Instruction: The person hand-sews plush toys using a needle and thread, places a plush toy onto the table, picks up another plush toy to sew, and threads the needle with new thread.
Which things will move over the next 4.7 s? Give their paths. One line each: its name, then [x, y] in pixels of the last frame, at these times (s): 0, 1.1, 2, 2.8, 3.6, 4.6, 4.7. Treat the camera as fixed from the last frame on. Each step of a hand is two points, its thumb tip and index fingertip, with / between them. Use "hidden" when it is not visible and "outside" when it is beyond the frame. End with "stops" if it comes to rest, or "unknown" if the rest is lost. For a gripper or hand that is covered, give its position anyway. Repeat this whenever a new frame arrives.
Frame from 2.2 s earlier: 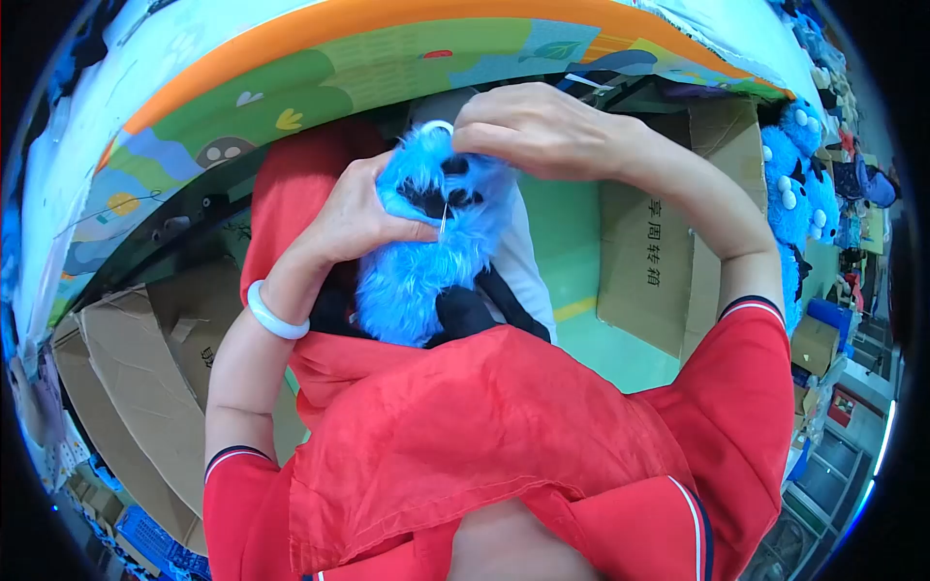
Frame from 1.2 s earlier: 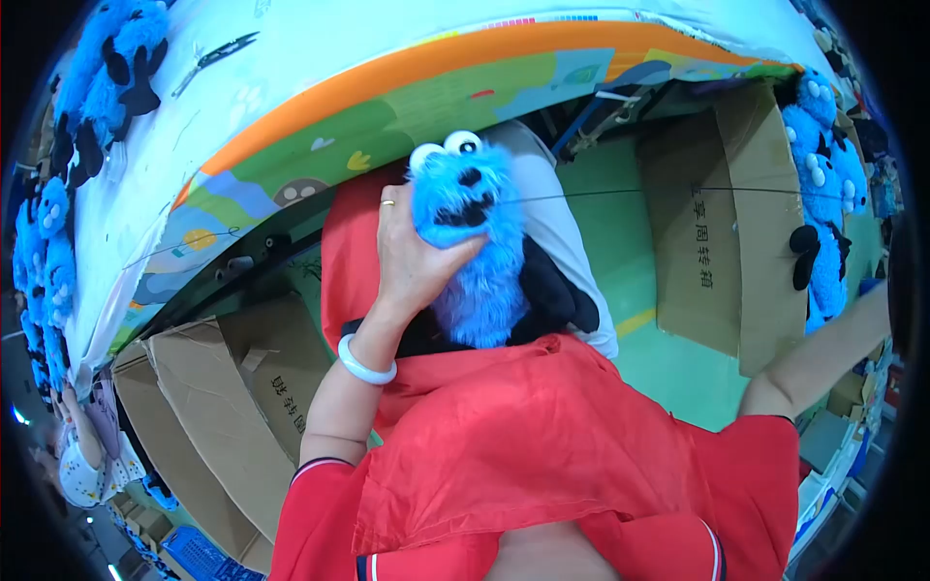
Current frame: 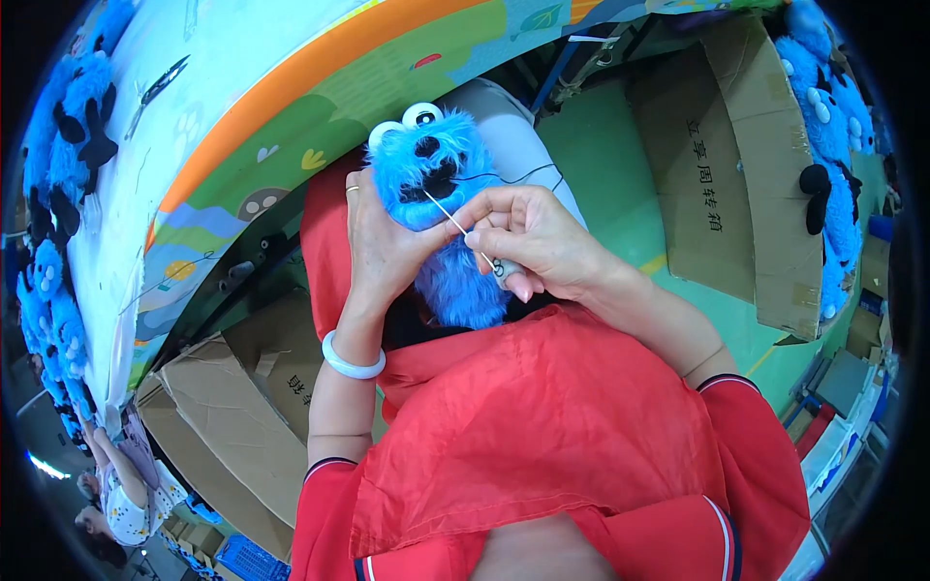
blue furry plush toy: [450, 232] [463, 249] [461, 258] [483, 240] [475, 237] [491, 242] [493, 242]
long needle with black thread: [450, 218] [502, 272] [493, 287] [470, 128] [449, 94] hidden hidden
left hand: [467, 219]/[403, 176] [424, 172]/[423, 202] [412, 200]/[430, 225] [473, 234]/[436, 181] [474, 216]/[445, 165] [494, 258]/[469, 184] [498, 260]/[470, 184]
right hand: [472, 244]/[459, 241] [494, 289]/[496, 269] [499, 278]/[503, 252] [482, 134]/[477, 133] [463, 137]/[469, 141] outside/[682, 2] [607, 84]/[608, 87]

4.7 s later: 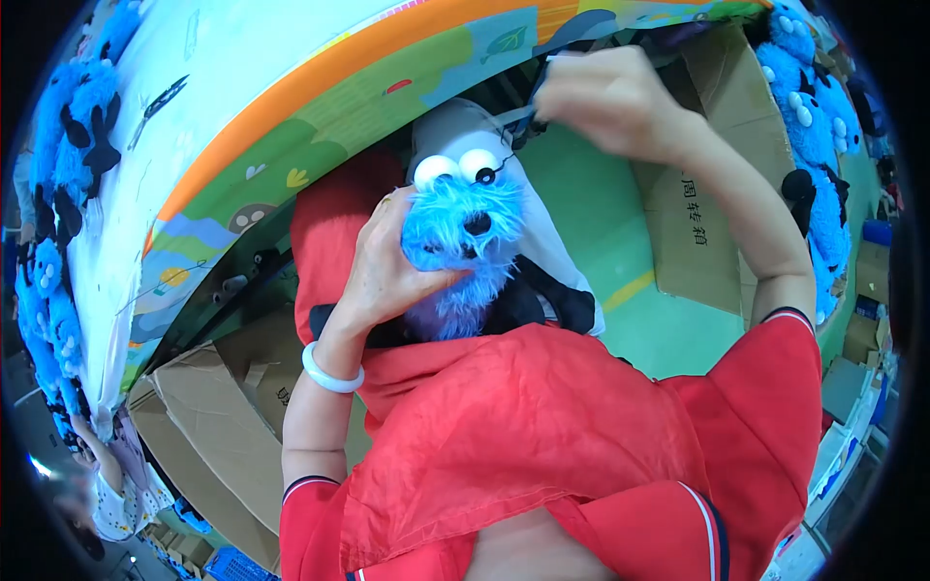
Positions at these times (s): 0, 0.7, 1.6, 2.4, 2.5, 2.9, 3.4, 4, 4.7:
blue furry plush toy: [459, 256] [456, 248] [444, 256] [421, 265] [420, 262] [413, 255] [414, 257] [417, 255] [420, 247]
long needle with black thread: hidden [463, 141] [431, 232] [374, 204] [409, 196] [632, 172] [860, 201] hidden hidden
left hand: [464, 272]/[438, 201] [461, 253]/[439, 186] [451, 243]/[442, 193] [422, 223]/[359, 185] [419, 222]/[354, 184] [408, 221]/[352, 191] [396, 229]/[374, 207] [387, 232]/[372, 221] [389, 193]/[386, 187]
right hand: [556, 100]/[558, 102] [484, 115]/[482, 119] [452, 163]/[447, 157] [386, 197]/[385, 201] [390, 188]/[388, 181] unknown

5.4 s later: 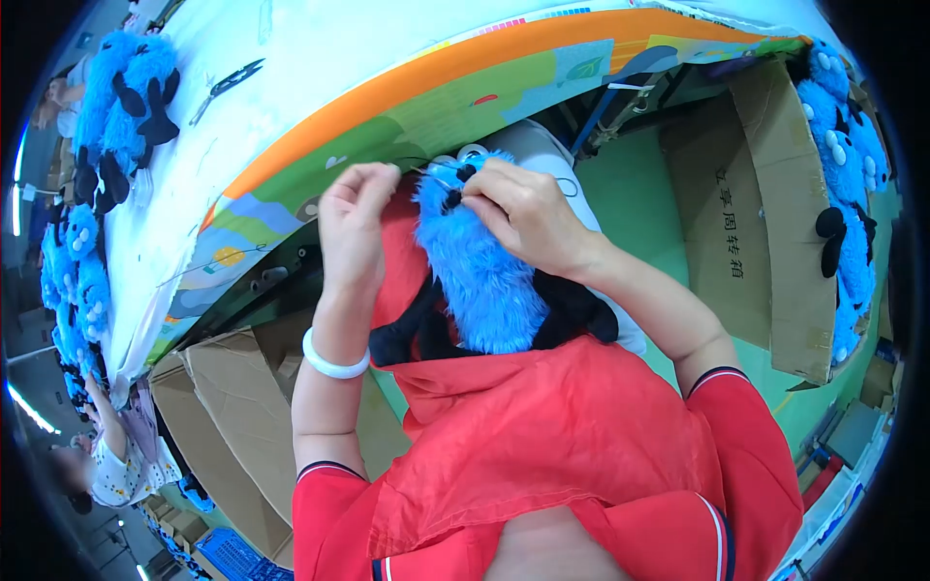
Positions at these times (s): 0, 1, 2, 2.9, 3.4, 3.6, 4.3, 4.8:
long needle with black thread: [450, 189] [687, 115] [438, 206] hidden hidden hidden hidden hidden
black thread snips: [234, 78] [234, 78] [234, 78] [234, 78] [234, 78] [246, 73] [372, 163] [447, 195]
left hand: [383, 170]/[388, 174] [440, 219]/[434, 205] [384, 158]/[393, 161] [461, 203]/[463, 196] [393, 165]/[387, 162] [235, 85]/[235, 78] [383, 180]/[371, 170] [452, 204]/[427, 206]
right hand: [478, 204]/[473, 201] [690, 139]/[689, 133] [485, 210]/[478, 211] unknown

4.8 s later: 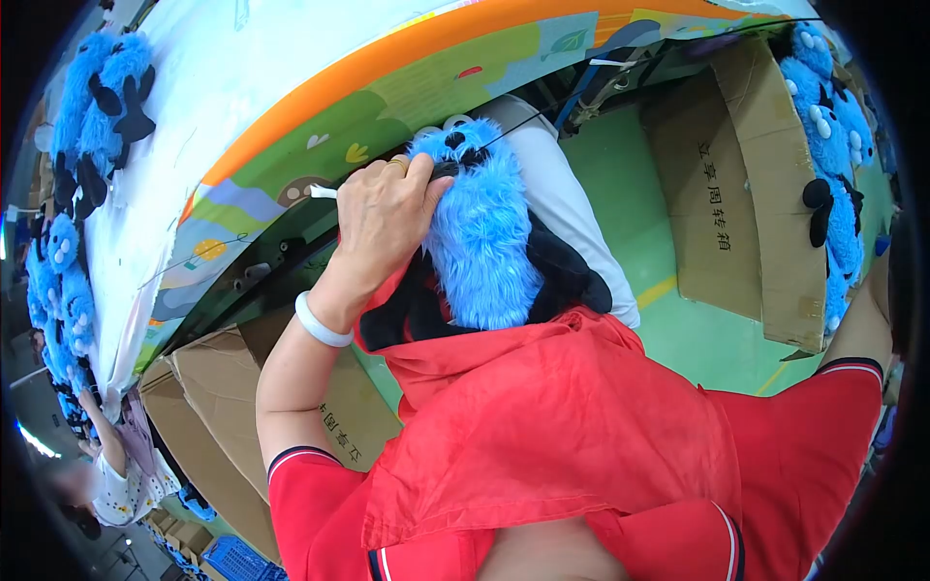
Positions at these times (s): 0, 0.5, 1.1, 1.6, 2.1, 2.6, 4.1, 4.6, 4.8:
blue furry plush toy: [482, 232] [482, 232] [473, 223] [453, 215] [111, 114] [130, 100] stops
blue furry plush toy: hidden hidden outside outside outside outside [469, 232] [484, 226] [481, 221]
long needle with black thread: hidden hidden outside outside outside outside outside [518, 117] [536, 117]
black thread snips: [433, 171] [398, 138] [261, 26] stops
left hand: [440, 178]/[414, 181] [403, 140]/[378, 150] [492, 288]/[434, 215] [486, 287]/[375, 211] [129, 152]/[114, 112] outside [553, 171]/[562, 156] [371, 172]/[362, 157] [412, 160]/[397, 142]

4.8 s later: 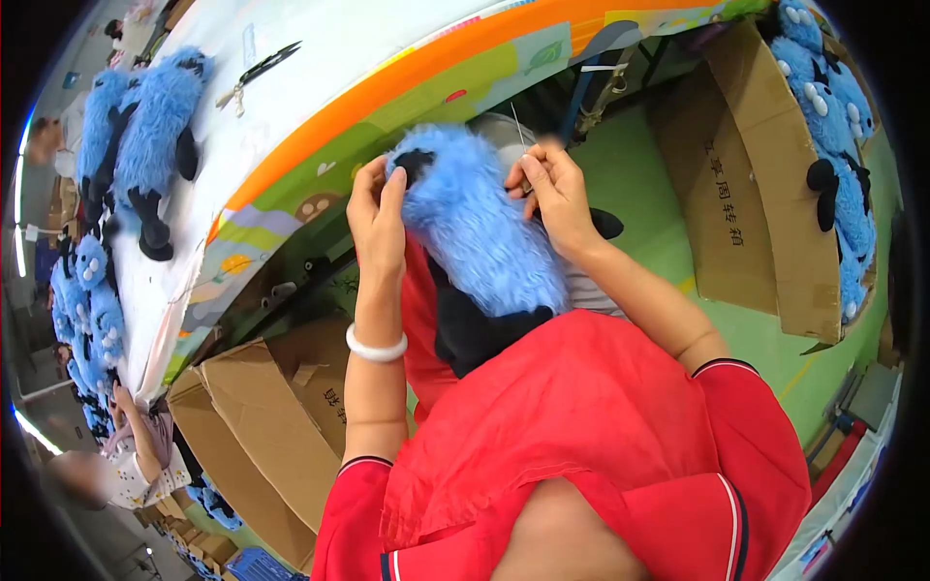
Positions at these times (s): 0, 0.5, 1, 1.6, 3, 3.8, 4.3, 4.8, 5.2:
blue furry plush toy: [480, 232] [458, 236] [479, 232] [476, 237] [487, 248] [505, 261] [503, 245] [515, 252] [508, 246]
long needle with black thread: [519, 131] [503, 167] [517, 174] [483, 212] [510, 249] [523, 266] [514, 211] [502, 154] [491, 115]
left hand: [409, 180]/[396, 165] [446, 192]/[392, 163] [484, 210]/[429, 158] [472, 220]/[424, 172] [491, 254]/[436, 210] [453, 209]/[477, 221] [511, 230]/[462, 192] [507, 246]/[479, 190] [515, 236]/[475, 182]
right hand: [520, 164]/[519, 171] [502, 189]/[498, 190] [523, 188]/[522, 195] [514, 241]/[502, 240] [519, 259]/[513, 246] [531, 269]/[542, 246] [534, 202]/[539, 188] [501, 164]/[509, 167] [489, 141]/[495, 149]

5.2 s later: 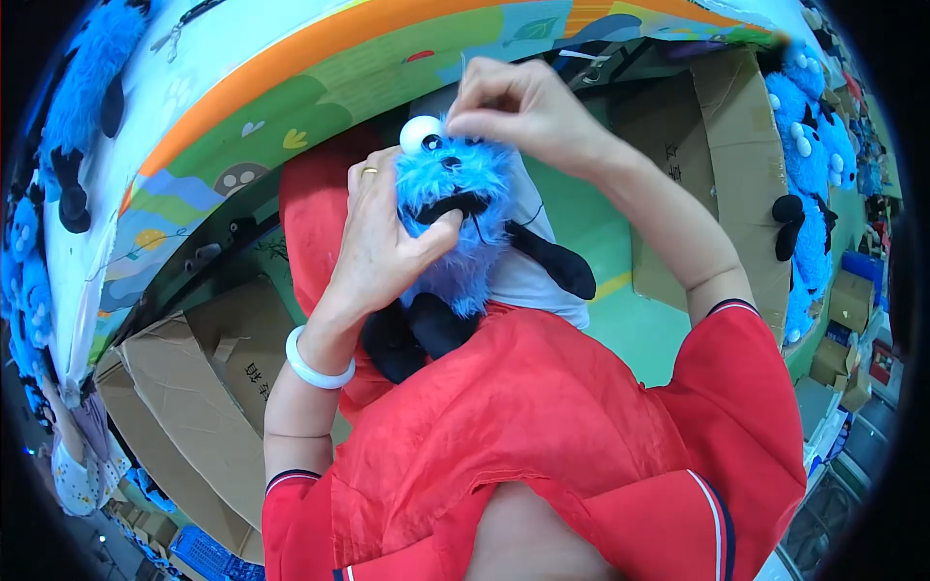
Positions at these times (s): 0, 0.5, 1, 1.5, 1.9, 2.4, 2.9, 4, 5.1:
blue furry plush toy: [453, 235] [457, 225] [457, 233] [459, 233] [444, 226] [441, 230] [448, 230] [432, 225] [424, 231]
long needle with black thread: [462, 84] [471, 88] [480, 91] [461, 112] [453, 119] [453, 124] [447, 123] [425, 186] [570, 72]
left hand: [465, 229]/[426, 160] [472, 230]/[432, 151] [467, 242]/[431, 159] [466, 233]/[434, 165] [448, 222]/[429, 170] [446, 224]/[432, 179] [451, 220]/[438, 179] [440, 204]/[409, 154] [415, 201]/[377, 158]
right hand: [453, 116]/[459, 126] [716, 0]/outside [513, 53]/[509, 56] [473, 74]/[473, 78] [462, 112]/[461, 117] [467, 119]/[471, 116] [470, 122]/[473, 121] [443, 180]/[453, 177] [555, 108]/[546, 109]

